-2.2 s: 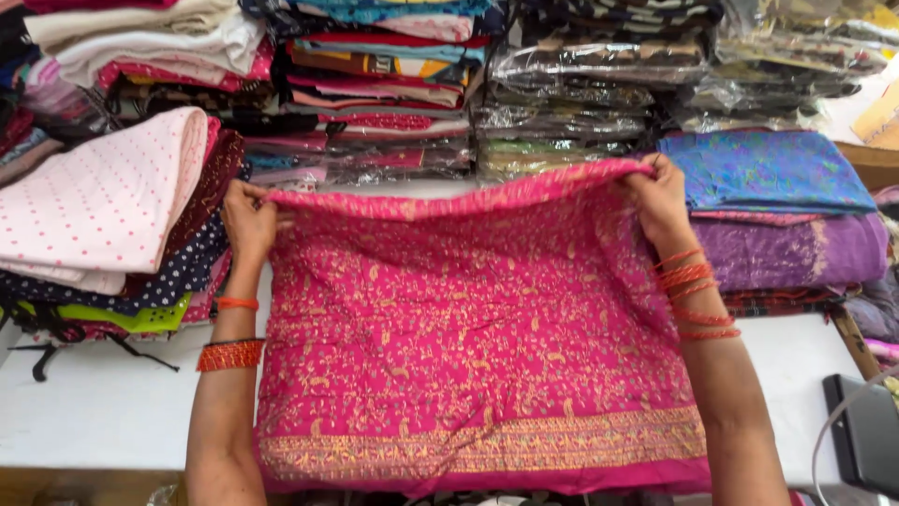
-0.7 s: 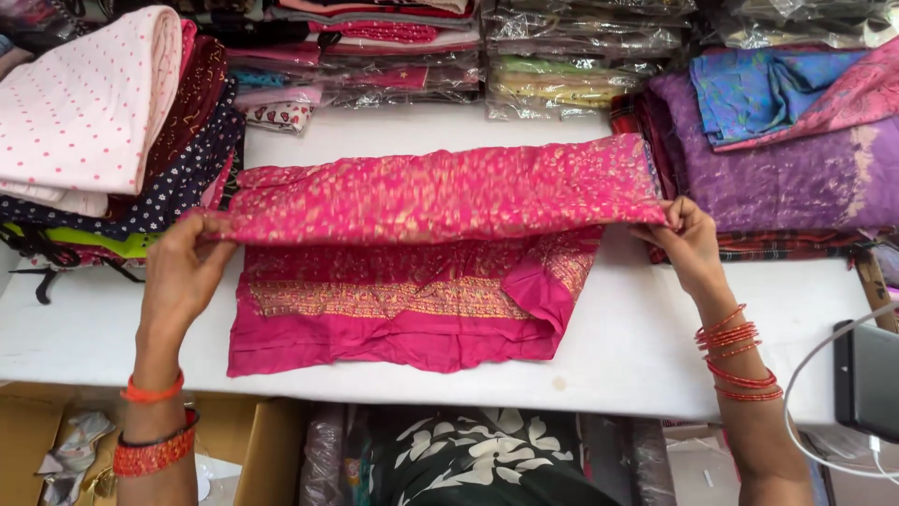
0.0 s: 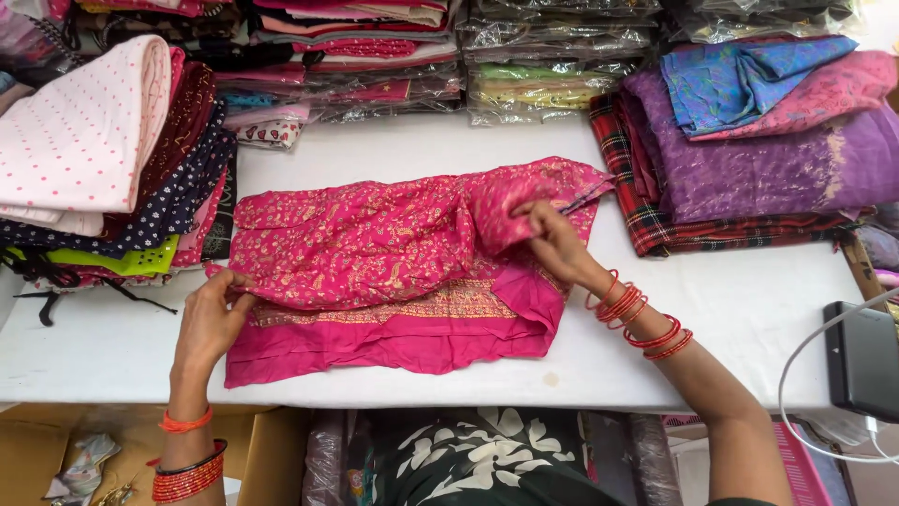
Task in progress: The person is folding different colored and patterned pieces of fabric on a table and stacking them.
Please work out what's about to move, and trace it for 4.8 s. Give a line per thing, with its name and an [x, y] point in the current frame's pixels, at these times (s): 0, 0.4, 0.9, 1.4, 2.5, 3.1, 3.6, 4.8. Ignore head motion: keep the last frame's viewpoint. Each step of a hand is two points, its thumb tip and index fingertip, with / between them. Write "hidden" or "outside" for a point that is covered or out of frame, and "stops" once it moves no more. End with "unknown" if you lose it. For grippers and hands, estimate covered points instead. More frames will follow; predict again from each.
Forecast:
pink fabric with gold print: [407, 267] [414, 271] [425, 268] [427, 281] [443, 286] [439, 289] [430, 294] [417, 265]
left hand: [252, 295]/[246, 284] [233, 301]/[230, 290] [231, 349]/[229, 336] [241, 383]/[236, 369] [404, 325]/[405, 282] [430, 244]/[426, 204] [296, 233]/[292, 217] [441, 303]/[439, 261]
right hand: [535, 232]/[544, 224] [603, 266]/[593, 249] [656, 310]/[659, 300] [664, 343]/[664, 342] [698, 354]/[663, 338] [489, 235]/[498, 197] [566, 200]/[574, 177] [451, 301]/[459, 244]

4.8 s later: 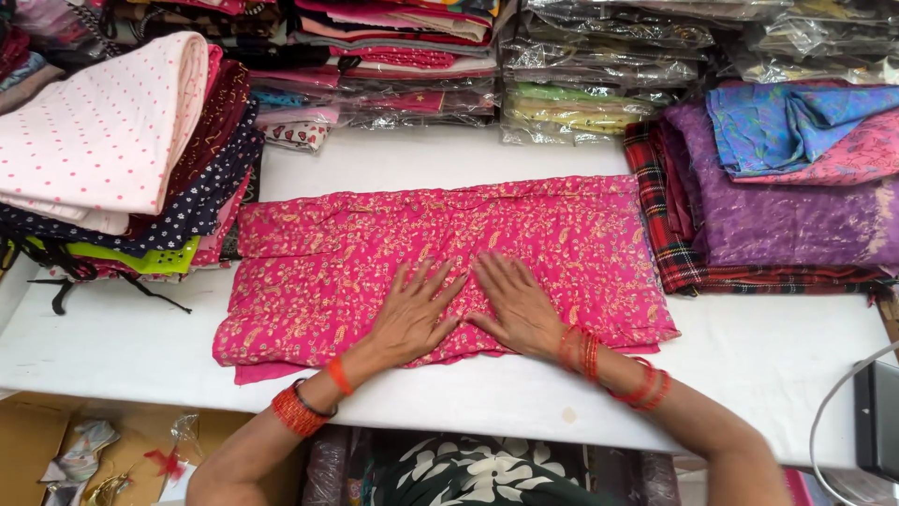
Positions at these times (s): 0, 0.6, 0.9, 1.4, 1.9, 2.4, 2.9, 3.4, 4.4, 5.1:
pink fabric with gold print: [447, 270] [447, 270] [447, 270] [447, 270] [447, 270] [447, 270] [438, 276] [440, 272] [434, 271] [452, 219]
left hand: [456, 317]/[457, 274] [300, 358]/[260, 309] [288, 323]/[245, 298] [442, 241]/[425, 205] [316, 233]/[299, 202] [349, 250]/[335, 218] [456, 390]/[475, 372] [451, 334]/[483, 339] [455, 324]/[464, 314] [353, 233]/[368, 211]
right hand: [468, 316]/[480, 258] [608, 337]/[640, 283] [606, 339]/[643, 293] [453, 264]/[457, 219] [578, 203]/[598, 173] [573, 196]/[587, 162] [475, 363]/[461, 316] [480, 317]/[475, 304] [439, 207]/[446, 188] [527, 38]/[528, 45]

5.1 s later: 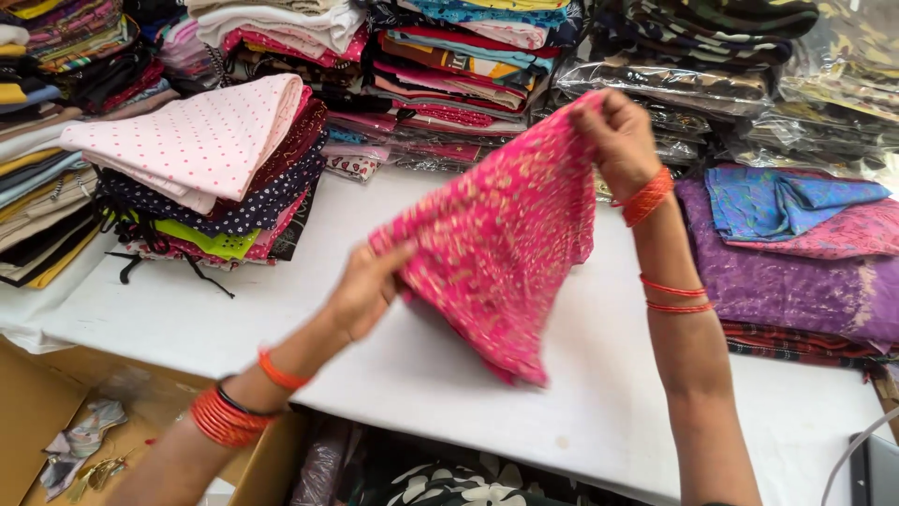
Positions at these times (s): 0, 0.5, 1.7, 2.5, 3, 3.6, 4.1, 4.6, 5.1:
pink fabric with gold print: [506, 232] [534, 208] [551, 323] [552, 292] stops
left hand: [411, 246]/[424, 231] [371, 110]/[346, 77] [475, 239]/[470, 226] [520, 282]/[524, 247] [499, 241]/[502, 221] [512, 226]/[521, 198] [590, 284]/[602, 256] [614, 260]/[616, 233] [618, 265]/[618, 222]
right hand: [573, 114]/[573, 119] [711, 127]/[716, 125] [608, 247]/[612, 241] [528, 285]/[537, 249] [567, 256]/[594, 230] [605, 317]/[625, 282] [513, 360]/[508, 313] [492, 411]/[466, 377] [538, 354]/[521, 330]

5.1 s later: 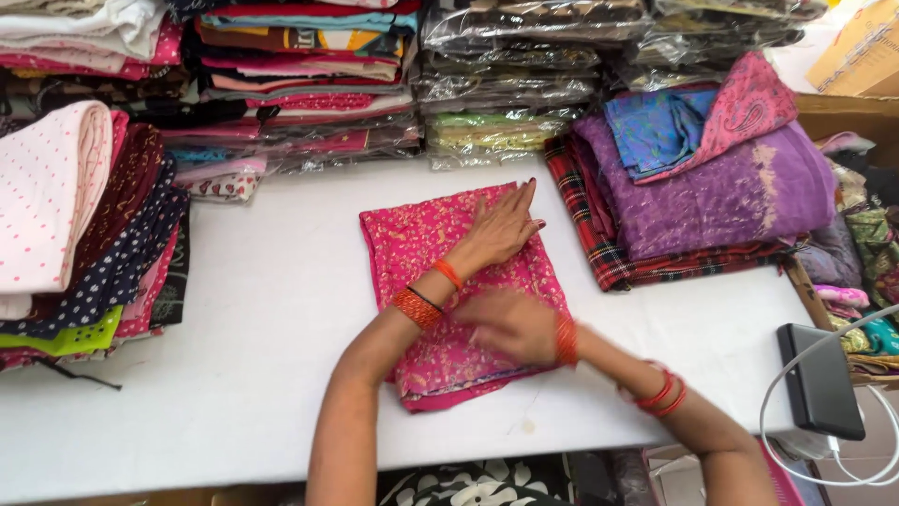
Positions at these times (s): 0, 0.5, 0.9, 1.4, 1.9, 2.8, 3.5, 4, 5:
pink fabric with gold print: [464, 288] [464, 288] [464, 288] [473, 304] [475, 300] [475, 297] [483, 277] [465, 207] [459, 292]
left hand: [538, 224]/[530, 178] [457, 344]/[468, 297] [365, 300]/[337, 254] [412, 297]/[382, 289] [408, 299]/[392, 285] [404, 299]/[361, 253] [383, 286]/[384, 247] [346, 204]/[353, 195] [397, 254]/[401, 244]
right hand: [477, 349]/[454, 326] [530, 341]/[517, 302] [536, 340]/[524, 295] [533, 267]/[560, 267] [529, 277]/[546, 263] [546, 266]/[555, 235] [587, 254]/[585, 214] [573, 185]/[575, 175] [495, 268]/[485, 240]

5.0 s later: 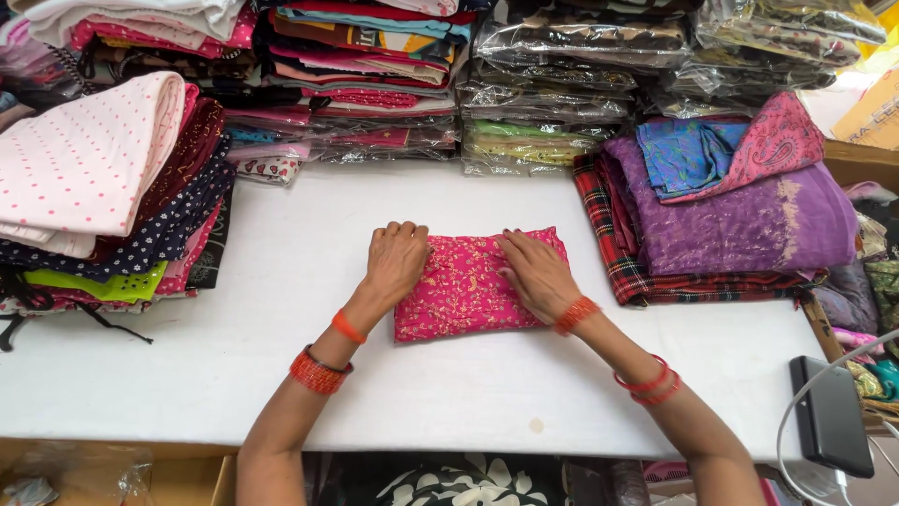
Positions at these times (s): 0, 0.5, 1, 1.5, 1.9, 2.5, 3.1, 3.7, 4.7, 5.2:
pink fabric with gold print: [475, 285] [480, 282] [484, 283] [484, 283] [484, 283] [484, 283] [484, 283] [484, 283] [488, 276] [487, 267]
blue patterned fabric with pink paisley underside: [728, 152] [728, 152] [728, 152] [728, 152] [728, 152] [710, 161] [711, 164] [725, 165] stops
left hand: [419, 244]/[423, 236] [426, 239]/[423, 237] [426, 239]/[443, 207] [459, 270]/[450, 236] [426, 254]/[382, 225] [430, 270]/[401, 255] [432, 270]/[401, 257] [429, 268]/[394, 246] [443, 287]/[402, 255] [449, 252]/[416, 219]
right hand: [511, 266]/[503, 239] [518, 244]/[533, 234] [522, 237]/[523, 212] [503, 263]/[518, 229] [535, 261]/[574, 231] [708, 141]/[712, 133] [735, 150]/[735, 141] [840, 191]/[837, 173] [549, 261]/[575, 233] [545, 281]/[557, 264]

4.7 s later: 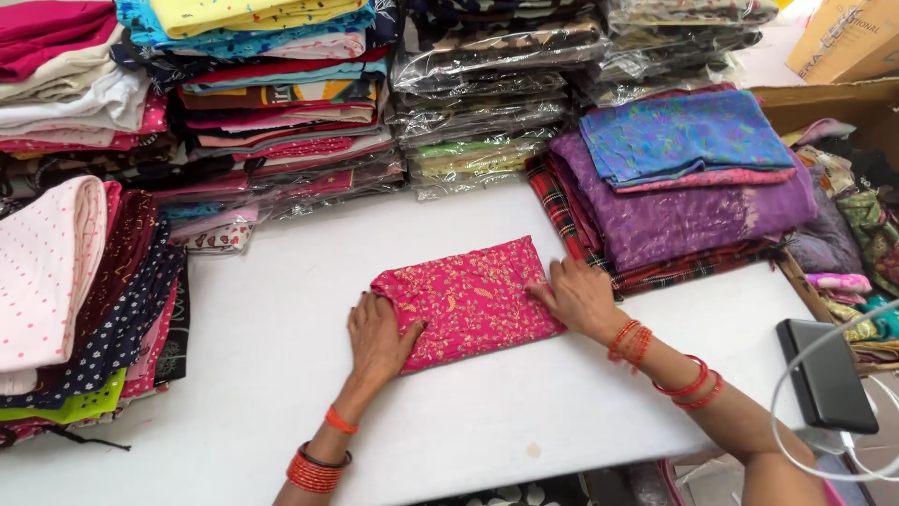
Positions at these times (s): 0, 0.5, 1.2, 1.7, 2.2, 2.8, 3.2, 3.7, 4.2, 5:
pink fabric with gold print: [468, 302] [464, 295] [770, 77] [713, 116] stops
left hand: [425, 321]/[378, 296] [421, 290]/[381, 261] [632, 109]/[599, 54] [642, 124]/[649, 77] [686, 151]/[672, 118] [646, 146]/[620, 115] [635, 142]/[608, 116] [542, 202]/[531, 167] [490, 245]/[486, 222] [491, 248]/[486, 226]
right hand: [526, 278]/[547, 242] [528, 294]/[537, 273] [851, 66]/[892, 32] [752, 86]/[764, 68] [693, 136]/[701, 105] [682, 133]/[688, 108] [684, 127]/[692, 106] [688, 117]/[703, 95] [849, 226]/[850, 231] [875, 318]/[875, 322]

